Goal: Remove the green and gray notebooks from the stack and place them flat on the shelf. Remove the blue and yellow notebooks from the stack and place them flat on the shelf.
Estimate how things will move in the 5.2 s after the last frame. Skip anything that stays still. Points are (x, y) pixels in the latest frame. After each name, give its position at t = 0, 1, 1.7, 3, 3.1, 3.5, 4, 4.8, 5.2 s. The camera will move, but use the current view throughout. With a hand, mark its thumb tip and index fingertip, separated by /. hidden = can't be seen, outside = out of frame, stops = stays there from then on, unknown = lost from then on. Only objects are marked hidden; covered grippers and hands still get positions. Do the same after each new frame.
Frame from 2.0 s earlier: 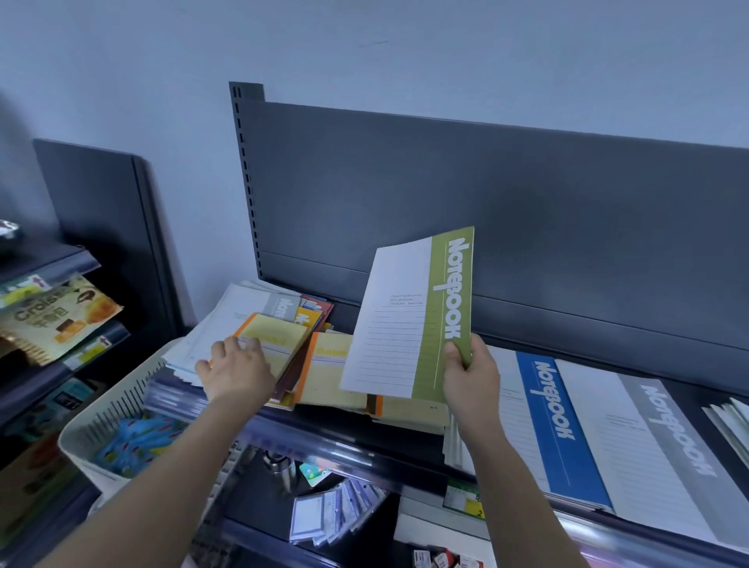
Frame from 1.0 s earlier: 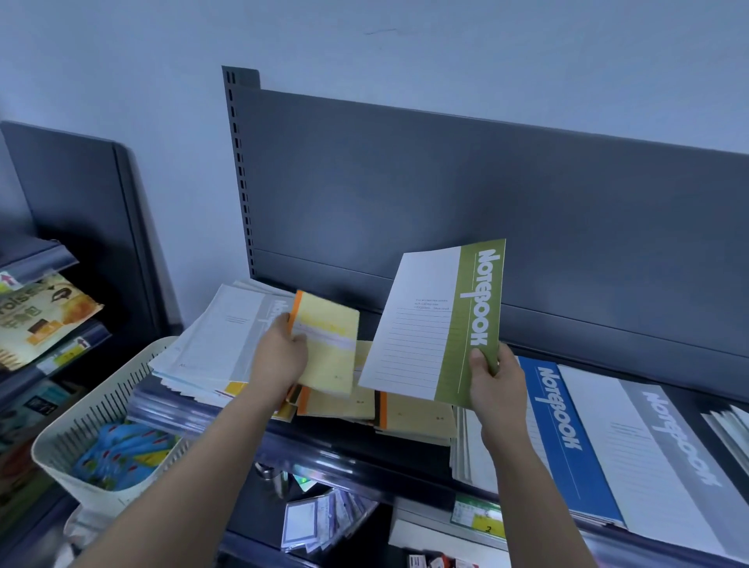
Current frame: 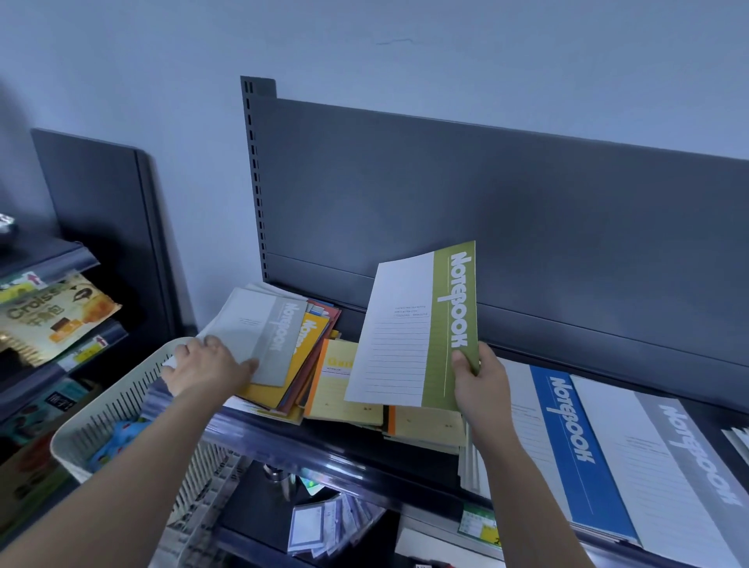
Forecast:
green-striped white notebook: (417, 328) (519, 363) (527, 432) (509, 410) stops
small gray-striped white notebook: (252, 337) (416, 332) (552, 414) outside outside outside outside outside outside
left hand: (255, 356)/(206, 343) (371, 332)/(373, 336) (487, 407)/(486, 413) outside outside outside outside (641, 521)/(615, 489) (441, 523)/(424, 489)
right hand: (460, 350)/(449, 346) (578, 401)/(571, 395) (606, 468)/(597, 467) outside outside outside outside (731, 505)/(703, 464) (536, 483)/(521, 449)

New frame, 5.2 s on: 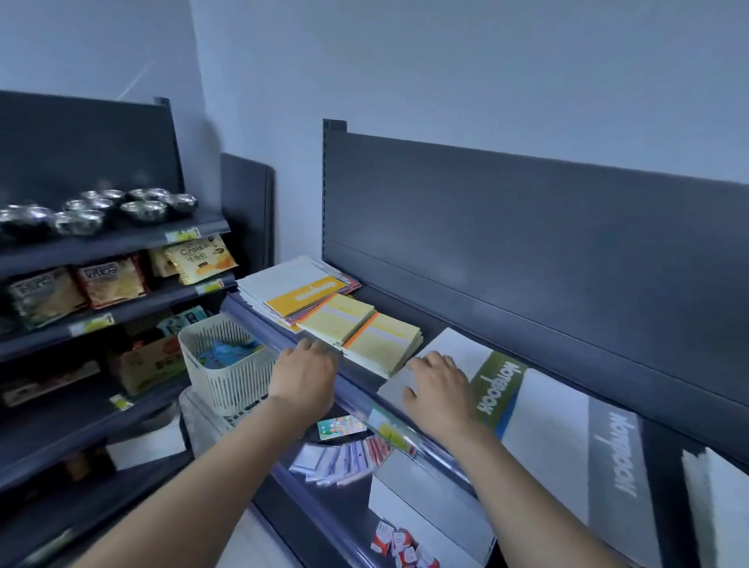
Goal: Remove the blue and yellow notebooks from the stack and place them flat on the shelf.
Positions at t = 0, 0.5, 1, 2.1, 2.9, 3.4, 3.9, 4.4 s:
small yellow-striped white notebook: (293, 288) (293, 288) (293, 288) (314, 242) (338, 245) (404, 286) (545, 399) (747, 479)
small blue-striped white notebook: hidden hidden hidden (279, 284) (276, 222) (337, 254) (448, 333) (619, 391)
left hand: (325, 369)/(329, 356) (246, 320)/(248, 314) (256, 281)/(251, 277) (282, 286)/(271, 263) (267, 230)/(266, 234) (324, 263)/(323, 267) (419, 332)/(416, 335) (572, 378)/(572, 381)
right hand: (405, 379)/(410, 363) (299, 324)/(312, 314) (285, 295)/(300, 297) (330, 250)/(324, 255) (354, 261)/(348, 269) (432, 308)/(421, 313) (601, 435)/(585, 436) outside

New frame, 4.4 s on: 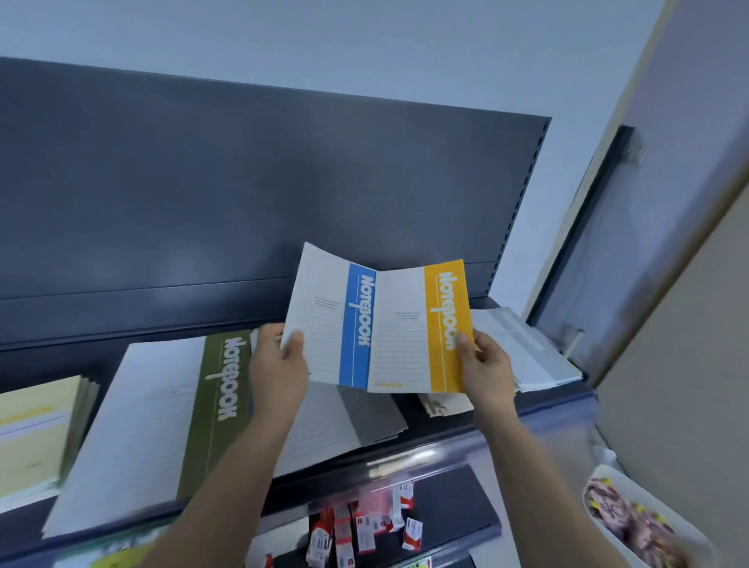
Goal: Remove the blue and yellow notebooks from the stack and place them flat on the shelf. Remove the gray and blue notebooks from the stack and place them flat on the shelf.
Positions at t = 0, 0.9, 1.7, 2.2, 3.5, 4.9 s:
small yellow-striped white notebook: (419, 329) (494, 340) (482, 346) (492, 336) stops
small blue-striped white notebook: (331, 320) (426, 353) (435, 352) stops
left hand: (292, 328)/(293, 331) (427, 354)/(408, 352) (437, 364)/(414, 361) (358, 411)/(331, 400) outside outside
right hand: (463, 330)/(454, 333) (553, 323)/(543, 324) (527, 334)/(526, 318) (428, 361)/(415, 339) outside outside

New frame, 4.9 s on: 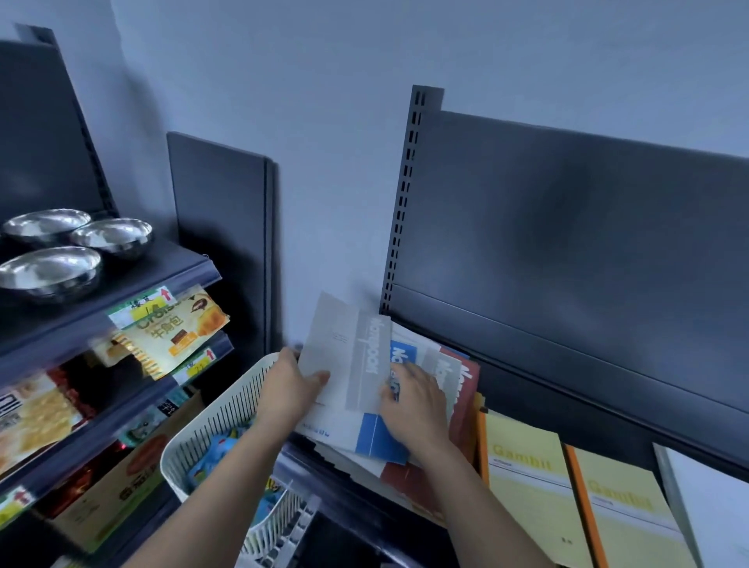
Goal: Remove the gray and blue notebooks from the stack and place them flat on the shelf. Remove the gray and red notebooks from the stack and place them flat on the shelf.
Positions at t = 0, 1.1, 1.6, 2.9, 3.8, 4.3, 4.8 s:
small gray-striped white notebook: (345, 354) (489, 370) outside outside outside stops
small blue-striped white notebook: (365, 410) (631, 421) outside outside outside outside outside
left hand: (324, 367)/(307, 357) (462, 401)/(464, 395) outside outside outside outside outside
right hand: (388, 379)/(391, 361) (724, 496)/(733, 493) outside unknown

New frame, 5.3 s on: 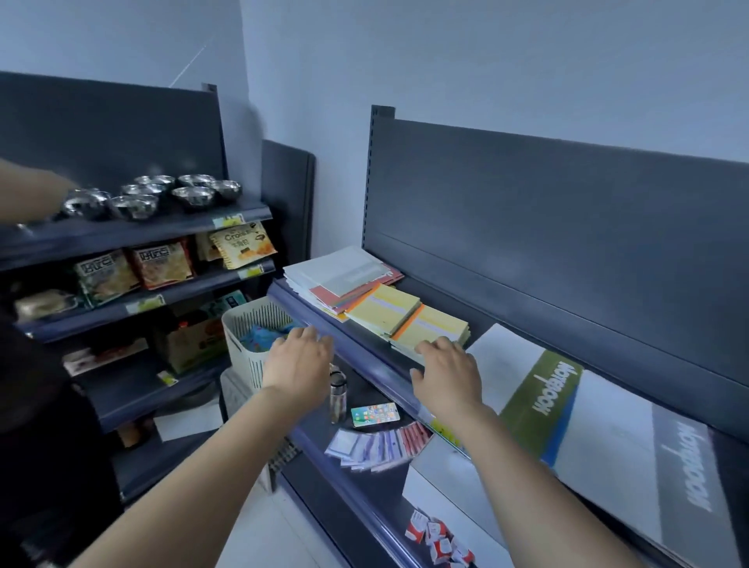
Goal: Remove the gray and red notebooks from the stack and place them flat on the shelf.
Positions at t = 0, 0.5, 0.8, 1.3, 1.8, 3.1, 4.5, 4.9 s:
small gray-striped white notebook: (343, 272) (343, 272) (343, 272) (340, 262) (333, 233) (481, 273) outside outside
red-striped white notebook: (339, 285) (339, 285) (339, 285) (339, 285) (329, 263) (432, 281) (629, 458) (616, 449)
left hand: (323, 357)/(326, 340) (299, 292)/(297, 289) (308, 271)/(302, 267) (314, 266)/(304, 261) (307, 239)/(304, 239) (391, 273)/(392, 274) (606, 454)/(584, 422) outside/(737, 482)
right hand: (412, 362)/(417, 344) (355, 292)/(361, 286) (346, 281)/(353, 280) (341, 272)/(348, 269) (342, 246)/(357, 254) (508, 306)/(496, 299) outside outside

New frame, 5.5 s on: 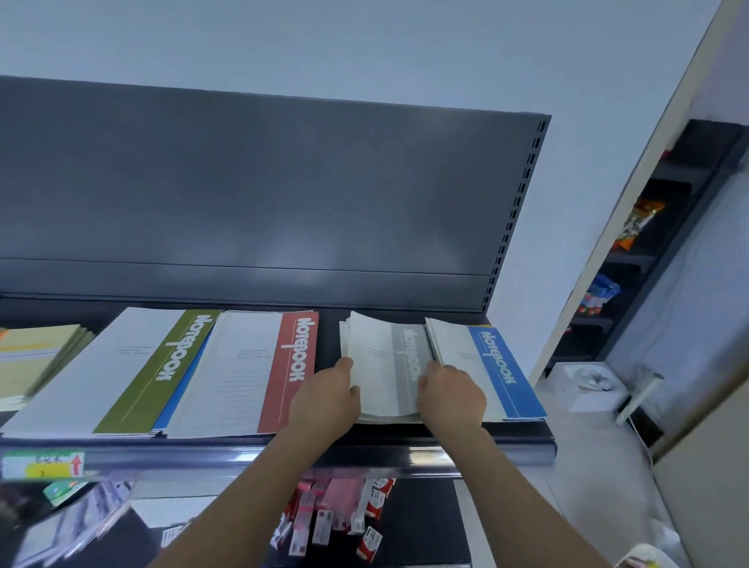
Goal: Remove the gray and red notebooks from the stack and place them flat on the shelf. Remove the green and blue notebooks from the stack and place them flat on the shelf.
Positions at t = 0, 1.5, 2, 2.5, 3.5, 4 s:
small gray-striped white notebook: (389, 367) (308, 375) stops
left hand: (354, 378)/(350, 356) outside outside outside outside outside
right hand: (430, 375)/(432, 372) outside outside outside outside outside

